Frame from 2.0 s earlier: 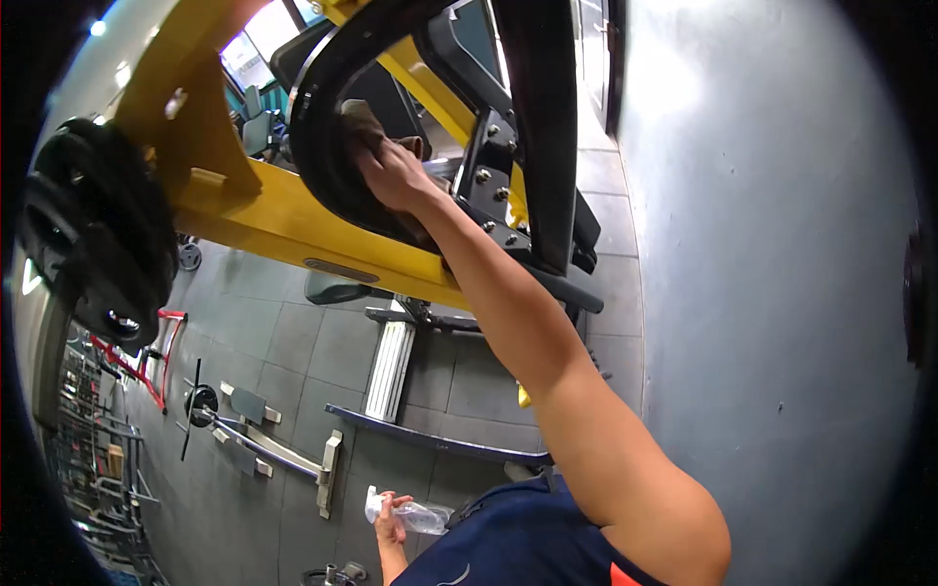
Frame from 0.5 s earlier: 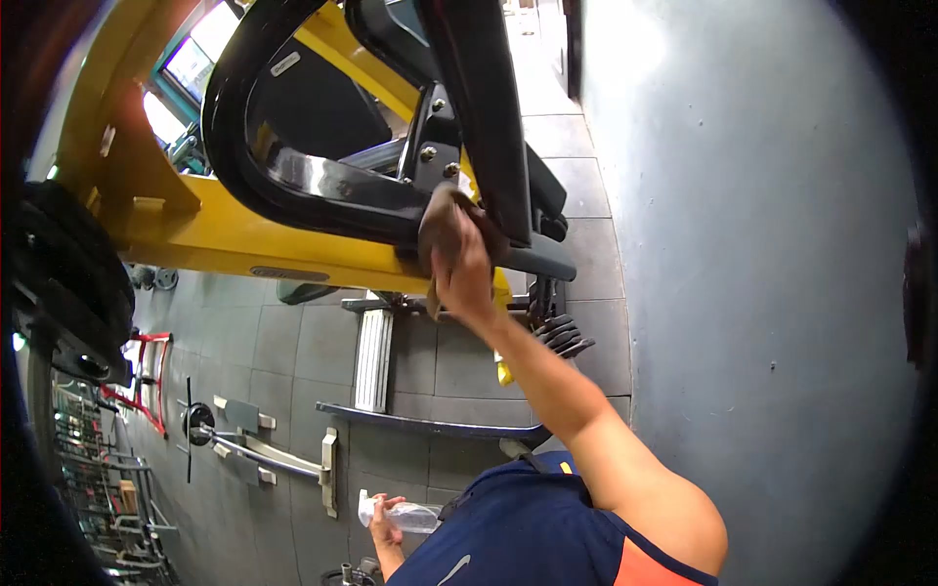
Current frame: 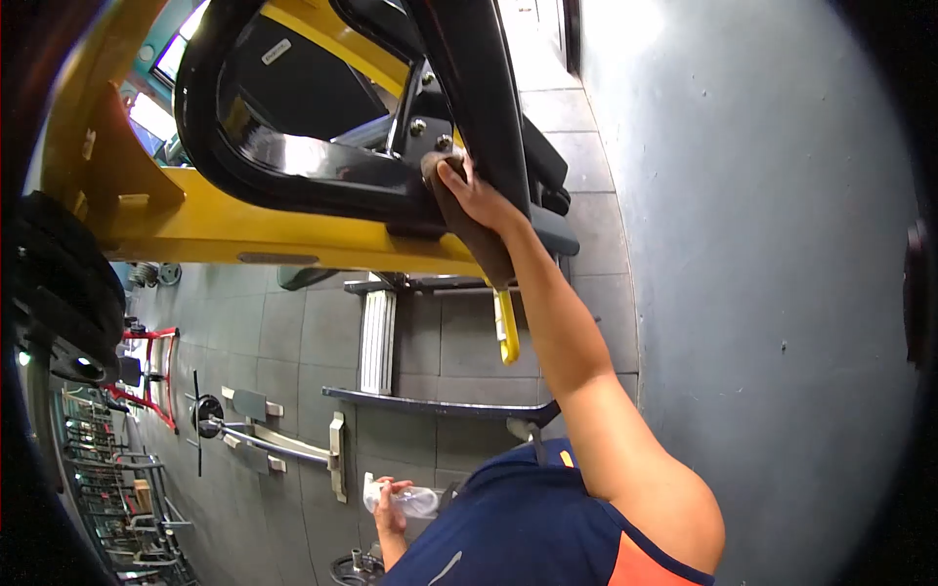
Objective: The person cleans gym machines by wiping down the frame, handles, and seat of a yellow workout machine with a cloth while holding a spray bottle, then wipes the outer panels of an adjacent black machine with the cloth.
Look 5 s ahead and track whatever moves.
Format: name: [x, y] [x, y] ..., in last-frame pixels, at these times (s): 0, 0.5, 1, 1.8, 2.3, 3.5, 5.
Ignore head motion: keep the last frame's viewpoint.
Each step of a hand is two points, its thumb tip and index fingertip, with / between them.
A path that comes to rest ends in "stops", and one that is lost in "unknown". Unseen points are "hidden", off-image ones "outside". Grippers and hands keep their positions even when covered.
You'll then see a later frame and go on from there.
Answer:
brown cleaning cloth: [466, 220] [521, 131] [513, 117] outside [491, 55] outside [545, 211]
clear spray bottle: [406, 500] [411, 481] [469, 467] [528, 428] [521, 423] [516, 412] [506, 458]
left hand: [387, 483]/[389, 478] [393, 461]/[394, 458] [449, 451]/[449, 448] [501, 415]/[495, 414] [494, 409]/[490, 407] [486, 396]/[483, 394] [486, 440]/[480, 441]
right hand: [440, 177]/[465, 160] [562, 112]/[539, 98] [517, 91]/[500, 80] [417, 3]/outside [491, 10]/[485, 10] outside [543, 217]/[540, 211]

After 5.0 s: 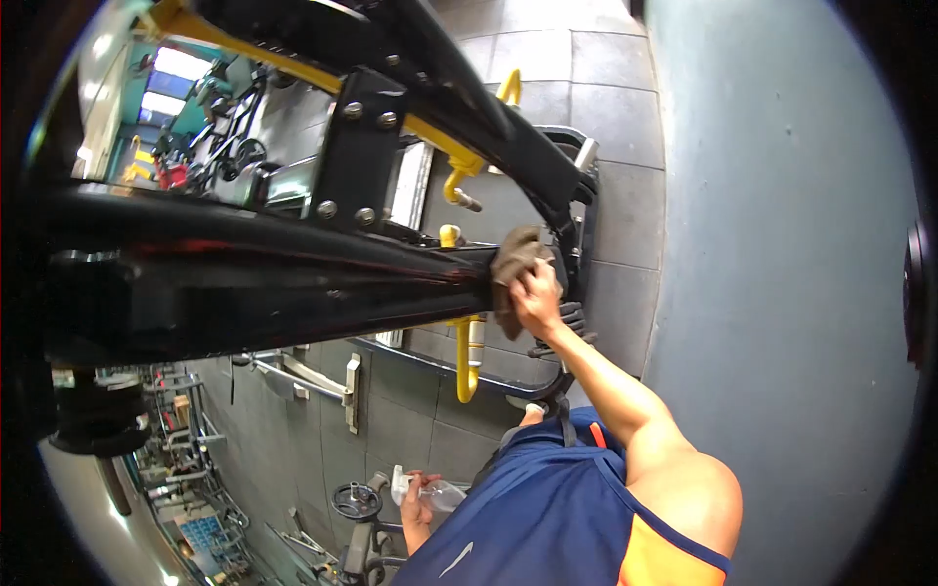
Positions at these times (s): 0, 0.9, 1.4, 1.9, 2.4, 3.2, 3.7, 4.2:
brown cleaning cloth: [514, 271] [556, 284] [367, 331] [438, 306] [446, 297] [406, 328] [280, 337] [172, 357]
clear spray bottle: [431, 492] [397, 477] [378, 492] [378, 503] [379, 500] [388, 507] stops
left hand: [417, 476]/[416, 471] [385, 464]/[385, 455] [363, 480]/[364, 472] [367, 492]/[367, 485] stops
right hand: [508, 282]/[510, 267] [561, 282]/[548, 286] [338, 352]/[351, 332] [426, 281]/[425, 260] [427, 271]/[436, 255] [408, 339]/[411, 319] [273, 339]/[274, 315] [180, 362]/[154, 348]

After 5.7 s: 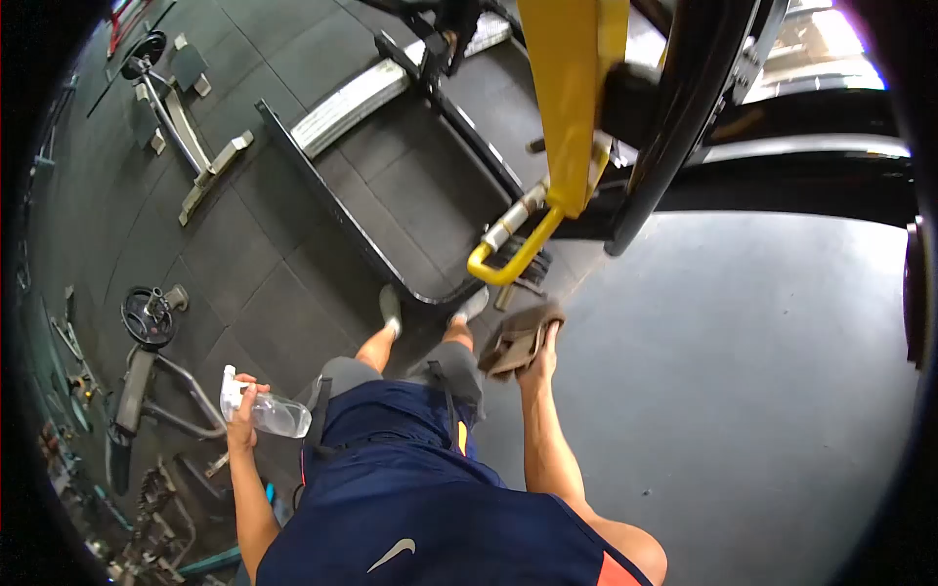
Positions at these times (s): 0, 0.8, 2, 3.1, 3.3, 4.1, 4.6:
brown cleaning cloth: [519, 338] [487, 230] [586, 214] [622, 201] [577, 192] [555, 232] [613, 275]
clear spray bottle: [268, 410] [275, 406] [344, 369] [385, 370] [389, 378] [399, 376] [374, 368]
left hand: [254, 387]/[250, 378] [271, 379]/[264, 371] [354, 338]/[340, 339] [391, 345]/[375, 346] [392, 349]/[377, 349] [402, 355]/[393, 348] [385, 346]/[383, 337]
right hand: [556, 323]/[534, 313] [497, 237]/[498, 225] [584, 219]/[574, 215] [622, 211]/[613, 206] [575, 196]/[562, 193] [563, 227]/[549, 225] [632, 296]/[630, 283]

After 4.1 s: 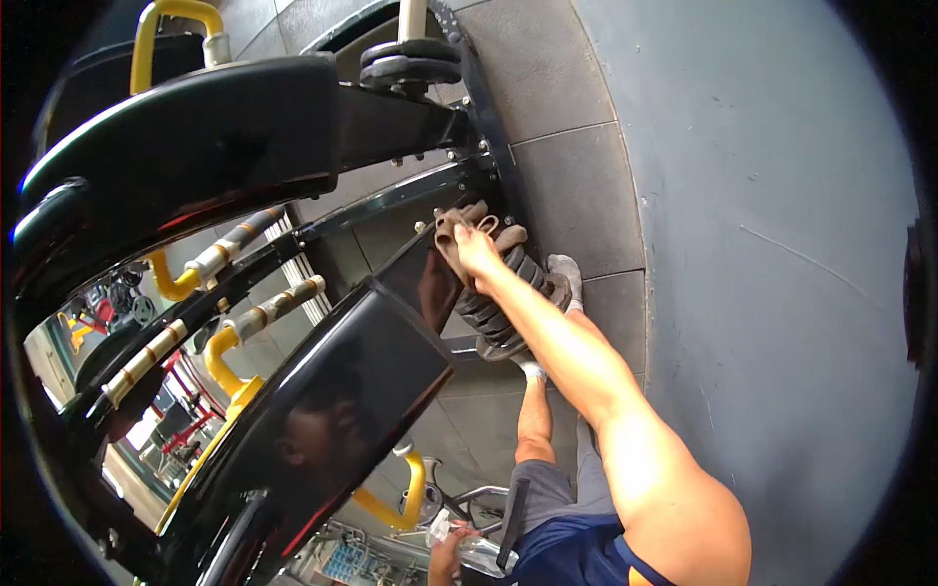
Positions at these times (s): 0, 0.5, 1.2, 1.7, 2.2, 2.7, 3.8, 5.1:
brown cleaning cloth: [466, 234] [471, 408] [405, 305] [487, 461] outside outside outside [203, 510]
clear spray bottle: [472, 545] [453, 551] [489, 553] [477, 572] outside outside outside [284, 538]
left hand: [463, 531]/[460, 524] [444, 539]/[441, 532] [477, 542]/[472, 536] [466, 566]/[462, 559] outside outside outside [284, 539]/[272, 536]
right hand: [458, 225]/[456, 231] [557, 376]/[523, 365] [405, 331]/[394, 311] [521, 459]/[507, 425] outside outside outside [180, 517]/[181, 506]

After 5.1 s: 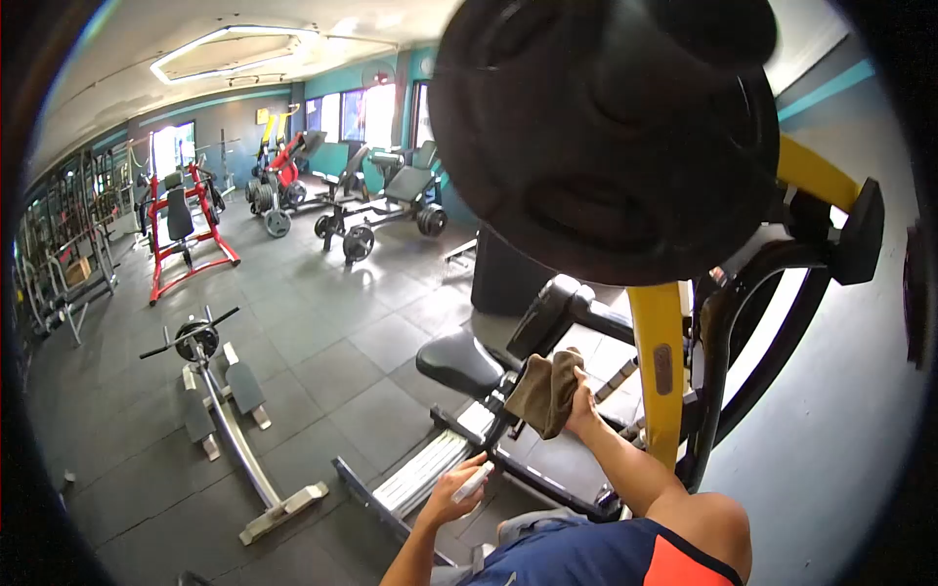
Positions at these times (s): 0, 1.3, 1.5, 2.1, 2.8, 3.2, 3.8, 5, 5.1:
brown cleaning cloth: [545, 391] [546, 379] [545, 378] [537, 385] [585, 326] [572, 333] [593, 288] [610, 385] [599, 395]
clear spray bottle: [471, 488] [425, 440] [431, 426] [446, 448] [457, 462] [462, 464] [466, 465] [472, 471] [472, 472]
left hand: [479, 488]/[489, 472] [427, 437]/[428, 433] [436, 425]/[437, 419] [446, 447]/[450, 442] [457, 457]/[458, 456] [462, 460]/[461, 458] [465, 461]/[468, 457] [472, 469]/[477, 464] [473, 471]/[478, 467]
right hand: [575, 366]/[550, 363] [564, 349]/[567, 342] [562, 347]/[570, 340] [520, 387]/[535, 378] [576, 330]/[574, 322] [558, 336]/[559, 329] [581, 274]/[591, 263] [605, 382]/[612, 386] [596, 391]/[608, 390]

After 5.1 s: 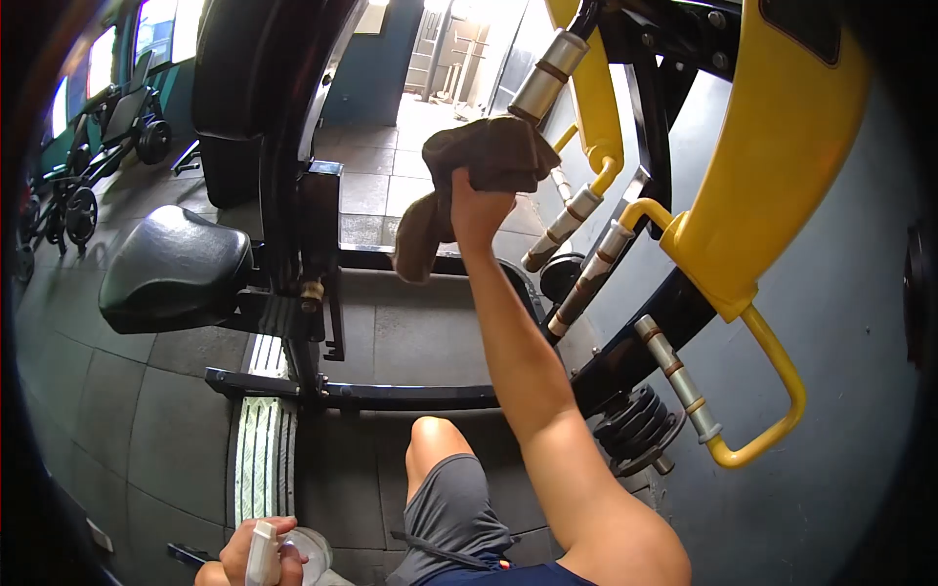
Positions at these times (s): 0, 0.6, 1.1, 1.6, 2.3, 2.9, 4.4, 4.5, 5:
brown cleaning cloth: [472, 168] [484, 158] [499, 303] [612, 216] [584, 298] [534, 340] [726, 310] [735, 337] [767, 429]
clear spray bottle: [289, 555] [295, 553] [357, 460] [430, 430] [394, 459] [380, 454] [668, 430] [668, 433] [674, 472]
left hand: [287, 550]/[288, 528] [294, 548]/[292, 523] [359, 442]/[365, 419] [434, 416]/[441, 401] [399, 442]/[402, 431] [384, 441]/[388, 429] [709, 413]/[709, 394] [706, 423]/[709, 405] [715, 469]/[716, 462]
right hand: [461, 163]/[489, 152] [477, 135]/[511, 121] [571, 294]/[551, 286] [598, 225]/[617, 219] [566, 300]/[599, 281] [521, 335]/[530, 311] [738, 325]/[749, 307] [748, 336]/[757, 320] [816, 425]/[793, 394]

